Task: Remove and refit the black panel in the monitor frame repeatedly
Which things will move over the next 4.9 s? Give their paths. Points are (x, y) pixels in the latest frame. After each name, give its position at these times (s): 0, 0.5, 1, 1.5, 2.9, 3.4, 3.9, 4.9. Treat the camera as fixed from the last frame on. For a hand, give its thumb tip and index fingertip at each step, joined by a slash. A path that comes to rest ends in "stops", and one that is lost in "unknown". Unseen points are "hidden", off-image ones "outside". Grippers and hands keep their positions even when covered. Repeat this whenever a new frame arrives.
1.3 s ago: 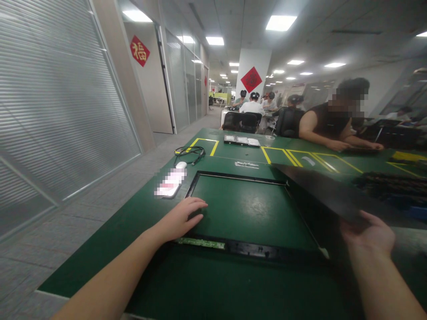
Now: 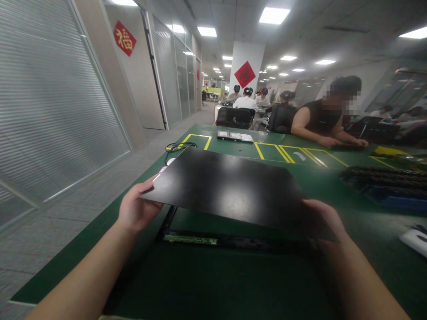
black flat screen panel: (234, 187) (220, 185) (219, 188) (221, 190) (222, 189) (223, 190) (224, 191) (228, 191)
left hand: (155, 182)/(165, 169) (156, 185)/(168, 173) (160, 191)/(164, 180) (170, 194)/(170, 182) (180, 192)/(174, 184) (179, 193)/(175, 185) (179, 192)/(175, 185) (182, 195)/(177, 186)
right hand: (299, 202)/(292, 201) (291, 208)/(282, 199) (294, 201)/(291, 194) (295, 201)/(293, 196) (296, 202)/(297, 195) (296, 203)/(297, 196) (297, 203)/(296, 196) (300, 203)/(298, 199)

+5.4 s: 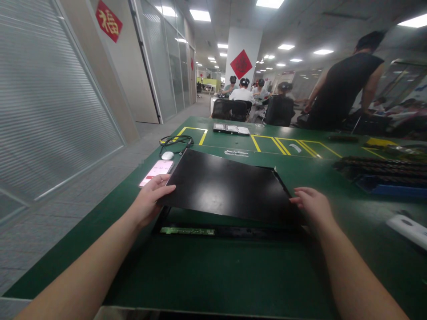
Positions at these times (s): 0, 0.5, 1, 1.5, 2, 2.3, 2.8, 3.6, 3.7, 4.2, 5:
black flat screen panel: (226, 185) (228, 186) (228, 186) (228, 189) (229, 188) (228, 188) (228, 188) (229, 189) (228, 189) (230, 190) (231, 195)
left hand: (180, 187)/(175, 179) (181, 190)/(176, 182) (177, 182)/(175, 181) (178, 186)/(177, 183) (179, 186)/(180, 178) (179, 187)/(179, 178) (180, 187)/(180, 177) (181, 189)/(178, 180) (181, 188)/(178, 180) (181, 189)/(179, 182) (180, 196)/(180, 192)

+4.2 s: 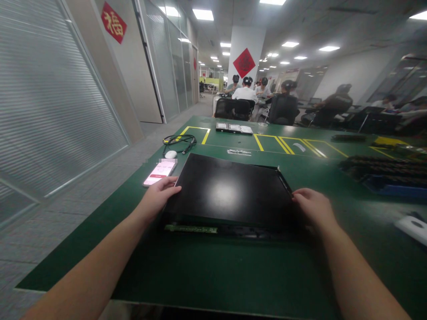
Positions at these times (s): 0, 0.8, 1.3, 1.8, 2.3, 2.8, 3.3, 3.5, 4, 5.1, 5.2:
left hand: (184, 188)/(182, 181) (183, 195)/(183, 190) (183, 196)/(182, 191) (187, 207)/(192, 193) (183, 221)/(194, 203) (183, 220)/(196, 203) (184, 220)/(196, 205) (183, 219)/(197, 207) (186, 203)/(190, 193) (177, 196)/(189, 193) (177, 197)/(189, 194)
right hand: (295, 196)/(292, 197) (295, 197)/(293, 196) (296, 196)/(293, 196) (296, 196)/(294, 196) (292, 194)/(290, 195) (292, 196)/(289, 196) (293, 196)/(290, 197) (293, 196)/(290, 197) (292, 196)/(289, 196) (294, 204)/(287, 196) (293, 204)/(287, 196)

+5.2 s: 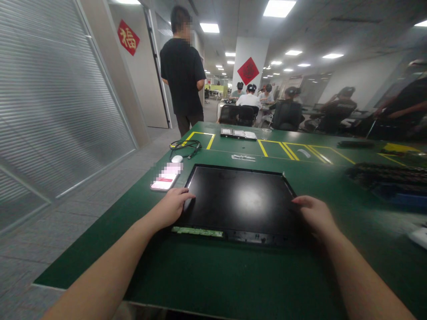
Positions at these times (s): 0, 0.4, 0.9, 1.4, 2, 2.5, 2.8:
left hand: (183, 201)/(194, 198) (183, 200)/(194, 195) (182, 201)/(193, 192) (183, 200)/(192, 186) (184, 188)/(184, 174) (189, 191)/(183, 176) (191, 188)/(191, 181)

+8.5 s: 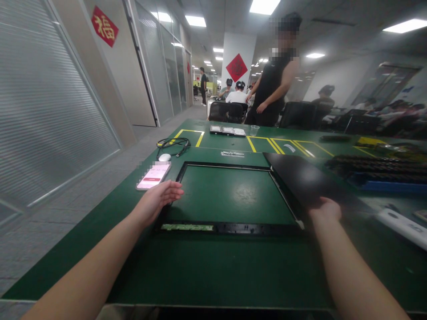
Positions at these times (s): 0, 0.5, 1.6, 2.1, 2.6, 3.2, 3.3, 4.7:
black flat screen panel: (315, 182) (315, 182) (297, 174) (254, 179) (229, 180) (237, 169) (236, 171) (235, 184)
left hand: (174, 181)/(180, 187) (176, 182)/(181, 187) (177, 182)/(181, 186) (163, 175)/(179, 178) (161, 177)/(166, 166) (176, 184)/(175, 166) (178, 184)/(177, 166) (183, 193)/(179, 176)
right hand: (316, 198)/(323, 196) (317, 199)/(324, 197) (318, 186)/(323, 185) unknown

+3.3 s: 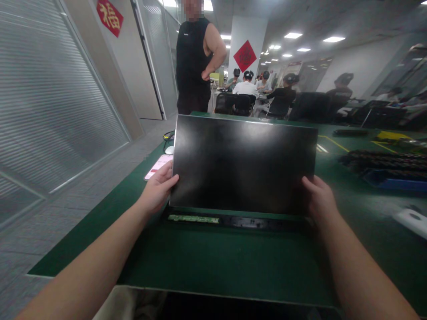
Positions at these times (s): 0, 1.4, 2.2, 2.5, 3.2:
black flat screen panel: (243, 164) (241, 178) (241, 178) stops
left hand: (184, 176)/(183, 158) (189, 185)/(185, 168) stops
right hand: (299, 178)/(301, 173) (291, 183)/(291, 181) stops

